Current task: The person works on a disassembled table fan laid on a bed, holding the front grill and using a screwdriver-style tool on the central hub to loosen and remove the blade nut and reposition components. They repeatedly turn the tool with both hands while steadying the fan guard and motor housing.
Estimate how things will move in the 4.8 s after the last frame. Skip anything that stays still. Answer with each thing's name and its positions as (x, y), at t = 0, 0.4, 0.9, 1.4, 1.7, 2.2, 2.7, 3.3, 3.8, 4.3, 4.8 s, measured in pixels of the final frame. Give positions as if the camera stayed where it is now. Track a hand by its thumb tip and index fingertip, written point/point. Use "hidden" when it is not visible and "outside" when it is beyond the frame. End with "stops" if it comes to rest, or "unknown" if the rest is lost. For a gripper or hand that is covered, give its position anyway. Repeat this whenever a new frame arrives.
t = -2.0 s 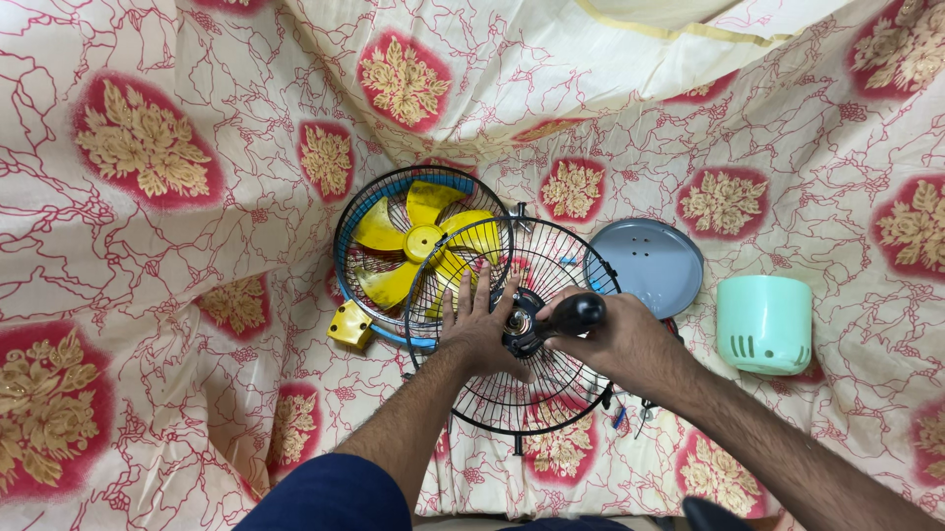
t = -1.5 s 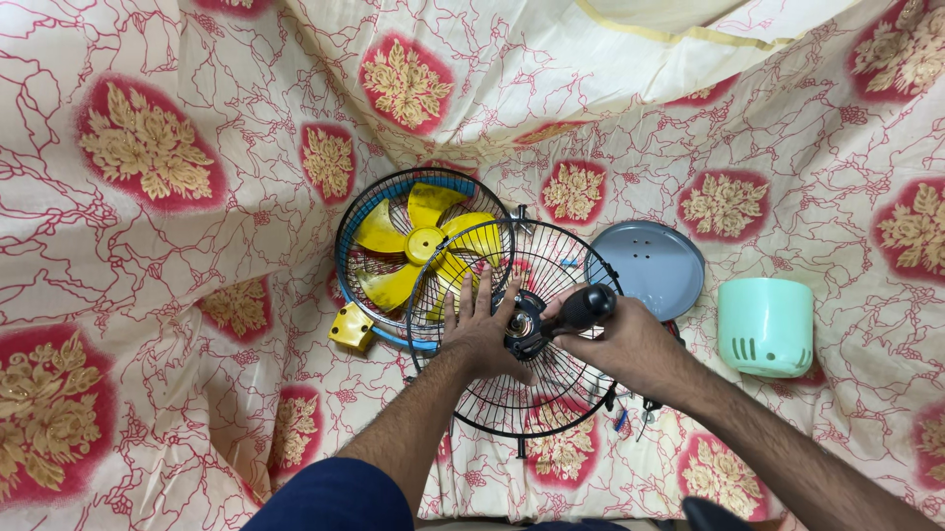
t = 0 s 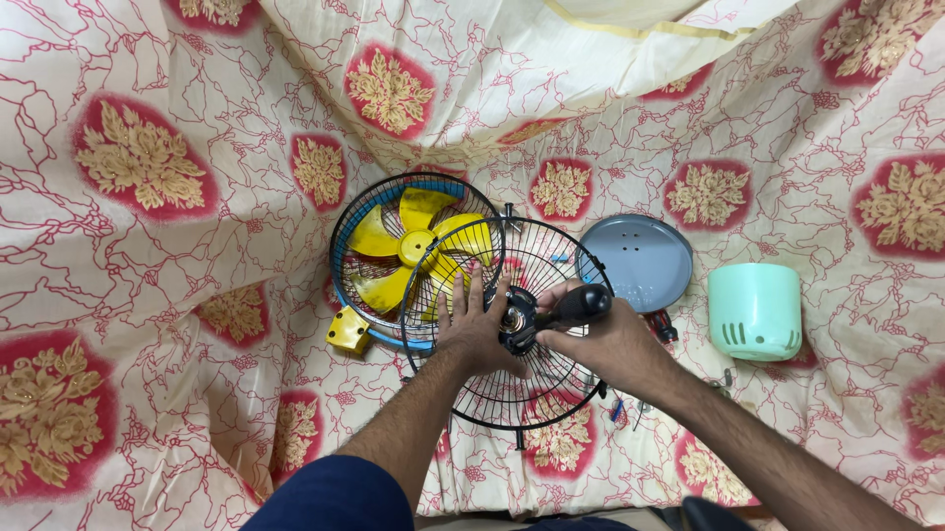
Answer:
black-handled screwdriver: (569, 310) (568, 322) (708, 297) (608, 349) (613, 342) (647, 262) (552, 239) (559, 235) (555, 233) (537, 234) (528, 242)
black wire fan guard with motor hub: (512, 322) (510, 319) (504, 318) (492, 323) (492, 321) (497, 318) (509, 315) (520, 313) stops
left hand: (525, 384)/(505, 273) (525, 381)/(493, 282) (504, 354)/(492, 334) (495, 348)/(487, 343) (498, 349)/(477, 312) (521, 358)/(487, 293) (535, 355)/(505, 289) (544, 352)/(517, 286) stops
right hand: (539, 342)/(544, 312) (546, 348)/(547, 323) (691, 296)/(680, 307) (609, 366)/(622, 353) (618, 359)/(625, 354) (633, 276)/(630, 268) (536, 256)/(538, 239) (547, 257)/(554, 231) (540, 254)/(544, 232) (525, 260)/(529, 232) (523, 273)/(526, 250)

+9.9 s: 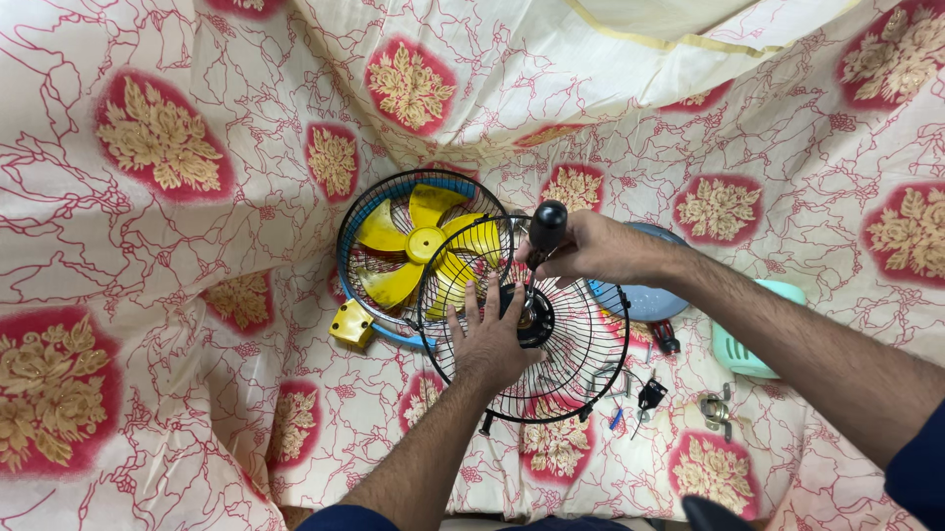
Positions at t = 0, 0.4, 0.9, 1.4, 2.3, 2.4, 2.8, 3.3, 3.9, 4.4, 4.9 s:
left hand: (545, 360)/(517, 284) (545, 361)/(518, 284) (547, 360)/(519, 283) (548, 358)/(523, 283) (550, 361)/(526, 286) (549, 356)/(523, 285) (547, 271)/(526, 259) (535, 283)/(524, 272) (532, 337)/(523, 302) (524, 352)/(516, 294) (538, 346)/(516, 291)
right hand: (539, 276)/(522, 258) (527, 264)/(552, 262) (548, 275)/(533, 252) (518, 266)/(540, 241) (537, 268)/(558, 251) (531, 260)/(550, 239) (540, 264)/(533, 246) (538, 268)/(532, 250) (541, 264)/(541, 233) (542, 273)/(538, 247) (539, 268)/(533, 242)

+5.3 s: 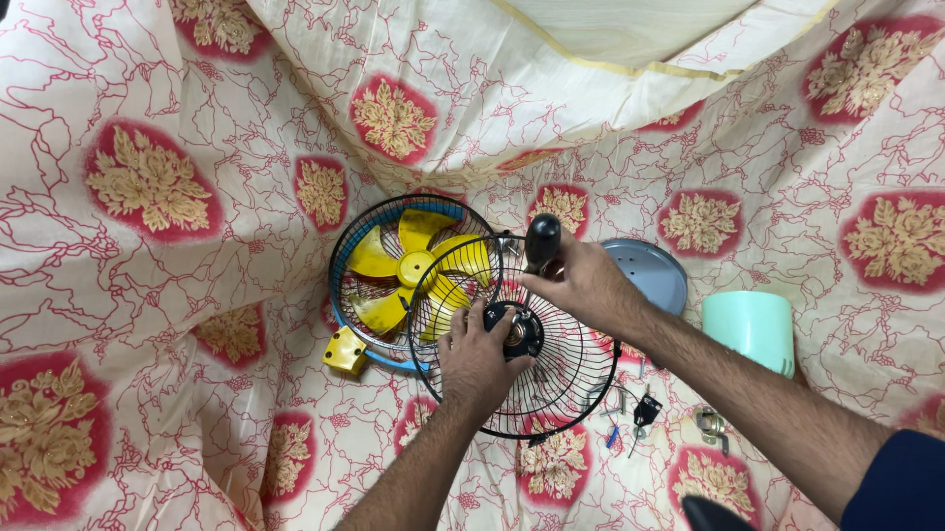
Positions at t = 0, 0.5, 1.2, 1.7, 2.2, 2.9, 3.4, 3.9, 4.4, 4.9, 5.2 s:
black-handled screwdriver: (539, 258) (540, 261) (536, 257) (535, 261) (544, 250) (541, 258) (533, 257) (543, 257) (540, 259) (522, 263) (509, 266)
right hand: (526, 284)/(539, 261) (530, 294)/(521, 271) (532, 289)/(521, 267) (514, 290)/(509, 268) (530, 287)/(547, 269) (525, 288)/(539, 264) (534, 286)/(525, 267) (529, 287)/(519, 267) (529, 292)/(540, 268) (524, 293)/(513, 272) (506, 294)/(505, 265)

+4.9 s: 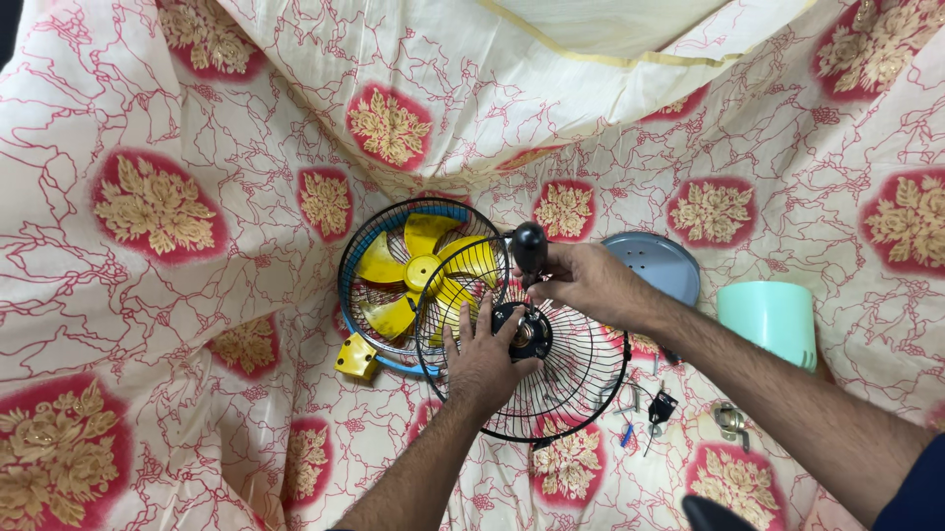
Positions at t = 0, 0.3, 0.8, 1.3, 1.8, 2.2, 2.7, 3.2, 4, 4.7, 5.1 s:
black-handled screwdriver: (529, 263) (515, 266) (511, 290) (528, 280) (551, 266) (549, 271) (557, 257) (549, 257) (537, 256) (538, 258) (551, 255)
left hand: (543, 368)/(520, 307) (537, 370)/(516, 308) (530, 371)/(502, 309) (535, 372)/(509, 305) (545, 373)/(519, 308) (552, 377)/(529, 309) (551, 367)/(522, 300) (547, 364)/(519, 297) (551, 368)/(526, 283) (553, 368)/(521, 289) (558, 370)/(525, 292)
right hand: (532, 292)/(520, 271) (514, 294)/(512, 265) (516, 312)/(500, 286) (528, 308)/(519, 283) (544, 296)/(536, 272) (541, 301)/(548, 278) (551, 289)/(538, 263) (532, 288)/(555, 264) (530, 290)/(543, 262) (534, 290)/(529, 263) (531, 289)/(533, 271)

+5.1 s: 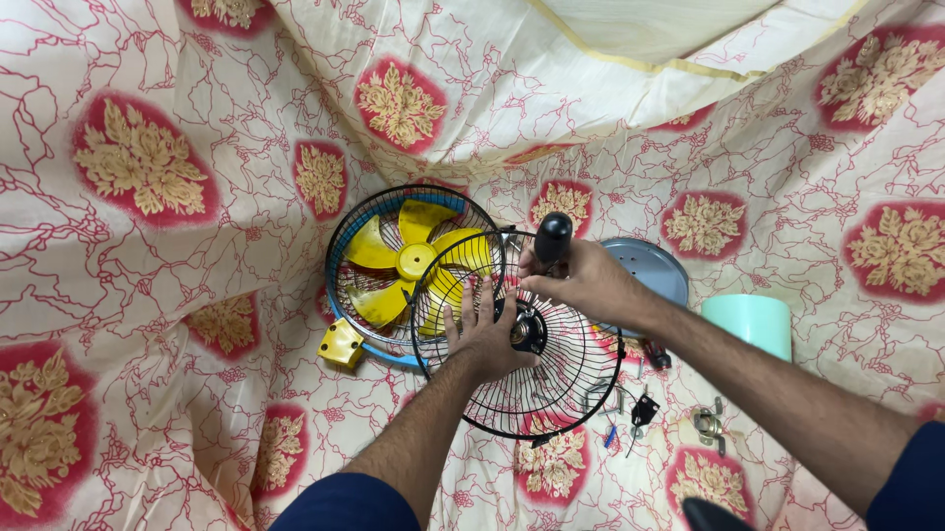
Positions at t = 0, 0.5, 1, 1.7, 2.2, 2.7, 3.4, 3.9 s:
right hand: (525, 286)/(526, 268) (527, 293)/(545, 268) (543, 290)/(526, 270) (536, 289)/(524, 266) (528, 285)/(555, 270) (536, 289)/(528, 264) (539, 288)/(526, 268) (524, 279)/(545, 262)

